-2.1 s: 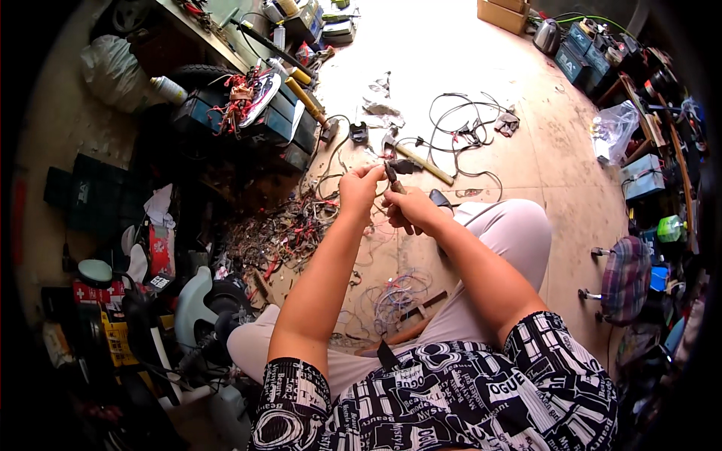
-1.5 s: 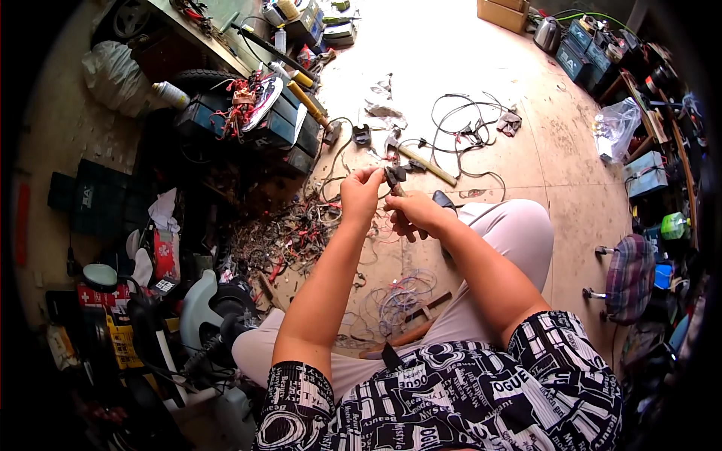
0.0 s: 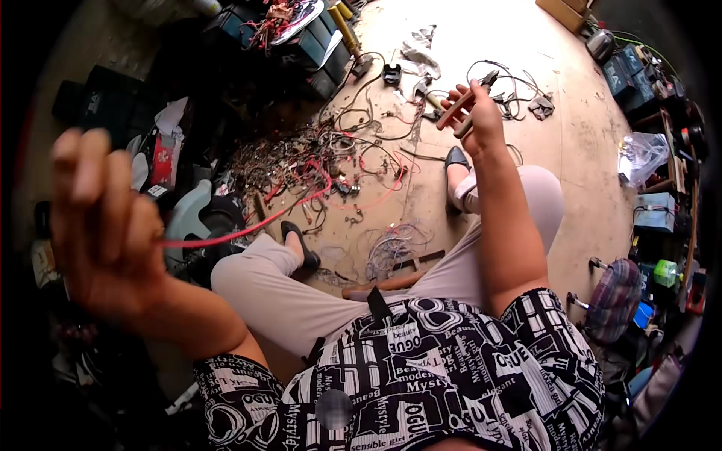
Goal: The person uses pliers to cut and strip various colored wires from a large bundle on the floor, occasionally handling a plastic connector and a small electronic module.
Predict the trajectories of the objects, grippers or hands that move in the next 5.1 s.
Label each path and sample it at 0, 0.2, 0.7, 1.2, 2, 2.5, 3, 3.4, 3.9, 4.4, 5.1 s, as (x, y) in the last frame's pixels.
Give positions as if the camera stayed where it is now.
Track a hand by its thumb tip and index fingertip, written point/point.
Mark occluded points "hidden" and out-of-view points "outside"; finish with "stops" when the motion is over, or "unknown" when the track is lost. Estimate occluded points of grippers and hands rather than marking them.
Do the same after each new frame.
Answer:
pliers with brown handles: (469, 100) (466, 101) (420, 86) (448, 89) (413, 93) (398, 103) (366, 133) (336, 134) (346, 128) (337, 142) (342, 138)
long thin red wire: (254, 229) (270, 304) (388, 248) (391, 247) (391, 247) (391, 247) (391, 247) (391, 247) hidden hidden hidden
short black cable with clear plastic connector: hidden hidden hidden hidden hidden (330, 194) (295, 163) (303, 141) (325, 138) (311, 155) (310, 127)
left hand: (79, 179)/(96, 141) (55, 320)/(59, 307) (379, 268)/(376, 263) (403, 196)/(399, 187) (376, 176)/(376, 173) (335, 202)/(330, 198) (292, 166)/(299, 160) (310, 152)/(310, 144) (327, 146)/(330, 144) (305, 124)/(310, 125) (311, 129)/(315, 128)
right hand: (475, 83)/(457, 89) (466, 85)/(449, 90) (404, 90)/(397, 95) (455, 80)/(432, 86) (419, 84)/(409, 95) (402, 96)/(392, 106) (351, 143)/(358, 152) (318, 146)/(324, 143) (335, 140)/(340, 142) (325, 149)/(333, 152) (334, 148)/(354, 152)

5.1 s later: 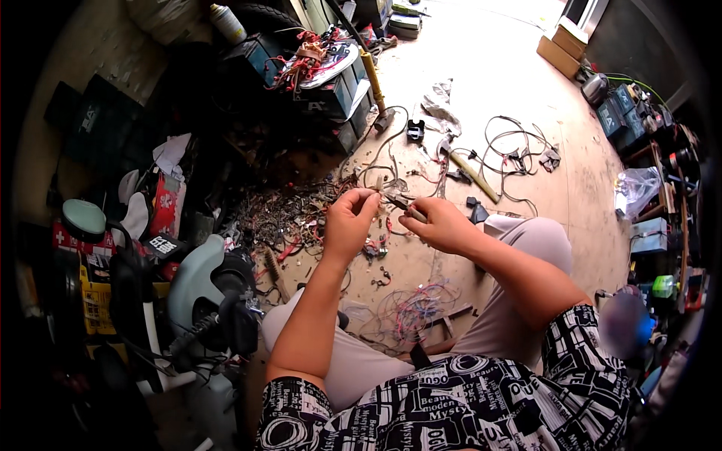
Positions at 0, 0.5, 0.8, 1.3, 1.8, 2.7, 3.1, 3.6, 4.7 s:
short black cable with clear plastic connector: (373, 194) (376, 196) (374, 196) (378, 198) (376, 201) (379, 202) (392, 195) (380, 217) (382, 210)
left hand: (376, 197)/(378, 196) (381, 203)/(381, 201) (379, 203)/(380, 203) (383, 204)/(383, 205) (383, 207)/(381, 207) (386, 207)/(385, 207) (401, 201)/(397, 201) (384, 184)/(386, 185) (391, 190)/(391, 185)
right hand: (404, 221)/(420, 224) (404, 222)/(417, 224) (403, 223)/(416, 227) (401, 224)/(424, 233) (400, 225)/(421, 232) (404, 226)/(424, 235) (411, 217)/(430, 231) (409, 214)/(419, 235) (409, 211)/(421, 239)

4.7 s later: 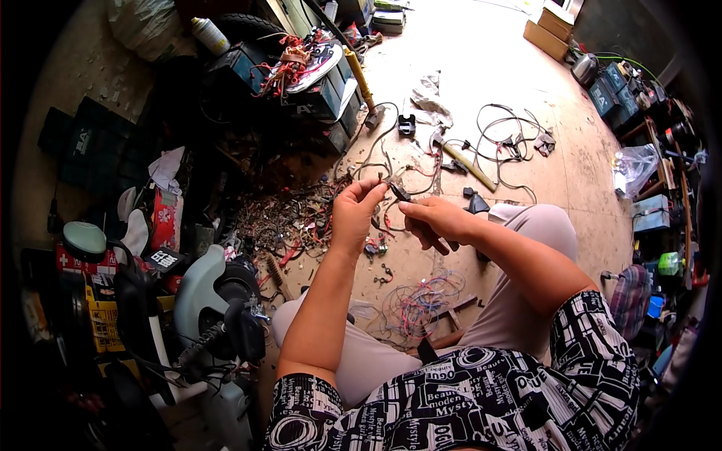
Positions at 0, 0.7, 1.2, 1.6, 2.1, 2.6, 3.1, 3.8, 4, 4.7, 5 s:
short black cable with clear plastic connector: (376, 207) (373, 203) (376, 190) (376, 192) (375, 195) (377, 196) (377, 205) (371, 236) (366, 215) (375, 212) (363, 207)
left hand: (383, 186)/(383, 182) (383, 187)/(383, 189) (380, 193)/(377, 191) (381, 196)/(377, 194) (382, 201)/(378, 199) (383, 199)/(379, 199) (384, 210)/(377, 207) (376, 201)/(373, 210) (378, 203)/(377, 202) (383, 212)/(380, 212) (374, 207)/(373, 210)
right hand: (403, 206)/(417, 233) (398, 212)/(417, 230) (397, 212)/(417, 232) (397, 214)/(417, 234) (399, 215)/(418, 235) (398, 217)/(420, 237) (410, 223)/(425, 221) (394, 224)/(415, 239) (394, 224)/(412, 239) (404, 222)/(424, 223) (401, 225)/(423, 235)

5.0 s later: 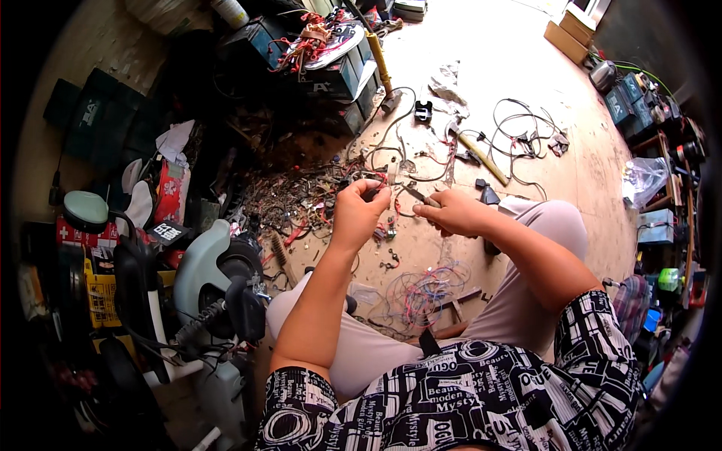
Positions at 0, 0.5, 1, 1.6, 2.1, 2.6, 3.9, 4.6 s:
pliers with brown handles: (426, 201) (420, 204) (420, 207) (427, 203) (432, 196) (450, 174) (440, 176) (456, 154)
short black cable with clear plastic connector: (377, 188) (385, 191) (385, 196) (392, 190) (399, 184) (400, 205) (396, 211) (415, 218)
left hand: (389, 189)/(387, 192) (392, 193)/(389, 194) (396, 201)/(391, 197) (402, 194)/(397, 192) (409, 187)/(403, 186) (414, 174)/(415, 178) (391, 178)/(401, 177) (419, 199)/(421, 203)
right hand: (414, 210)/(435, 222) (412, 212)/(428, 231) (412, 214)/(432, 232) (418, 208)/(437, 229) (421, 203)/(445, 222) (440, 166)/(440, 193) (423, 180)/(427, 189) (441, 144)/(441, 151)

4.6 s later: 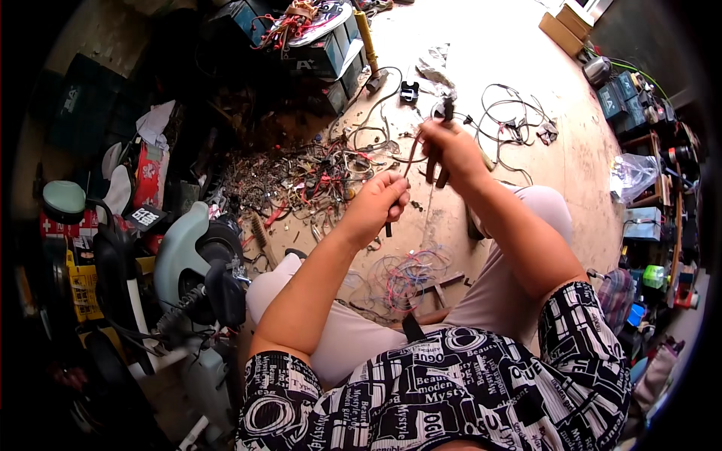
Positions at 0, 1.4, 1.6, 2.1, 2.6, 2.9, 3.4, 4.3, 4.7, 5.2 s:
pliers with brown handles: (441, 135) (422, 284) (420, 290) (412, 273) (402, 225) (424, 147) (421, 129) (383, 185) (402, 209) (412, 201)
gray cable with small module: hidden hidden hidden (341, 216) (292, 191) (317, 178) (386, 144) (353, 169) (336, 147) (351, 171)
left hand: (401, 181)/(403, 184) (394, 208)/(394, 205) (357, 228)/(352, 224) (342, 221)/(337, 220) (296, 185)/(300, 185) (343, 175)/(344, 155) (368, 177)/(372, 163) (350, 152)/(359, 148) (327, 144)/(338, 139) (350, 162)/(356, 161)
right hand: (426, 124)/(426, 131) (436, 280)/(436, 274) (431, 281)/(434, 273) (426, 270)/(430, 262) (407, 236)/(421, 226) (404, 143)/(403, 156) (396, 135)/(396, 135) (376, 200)/(380, 192) (384, 200)/(384, 209) (404, 209)/(411, 207)

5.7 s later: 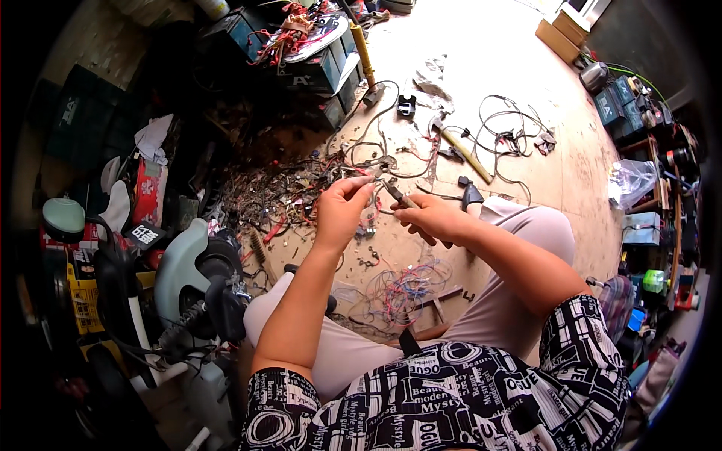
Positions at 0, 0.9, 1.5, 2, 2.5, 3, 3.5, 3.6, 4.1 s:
pliers with brown handles: (405, 202) (408, 200) (417, 195) (428, 193) (433, 185) (412, 204) (390, 206) (386, 226) (393, 208)
gray cable with small module: (370, 180) (375, 183) (385, 186) (400, 185) (416, 186) (385, 210) (393, 165) (374, 183) (336, 185)
left hand: (372, 187)/(373, 181) (376, 188)/(376, 185) (388, 190)/(381, 190) (409, 191)/(397, 196) (427, 186)/(416, 198) (320, 159)/(351, 178) (330, 158)/(354, 154) (347, 160)/(365, 154) (325, 164)/(339, 158)
right hand: (401, 216)/(399, 212) (400, 211)/(401, 219) (405, 204)/(420, 214) (416, 200)/(431, 210) (419, 199)/(426, 200) (397, 192)/(398, 214) (385, 202)/(390, 206) (379, 232)/(387, 232) (389, 225)/(389, 221)

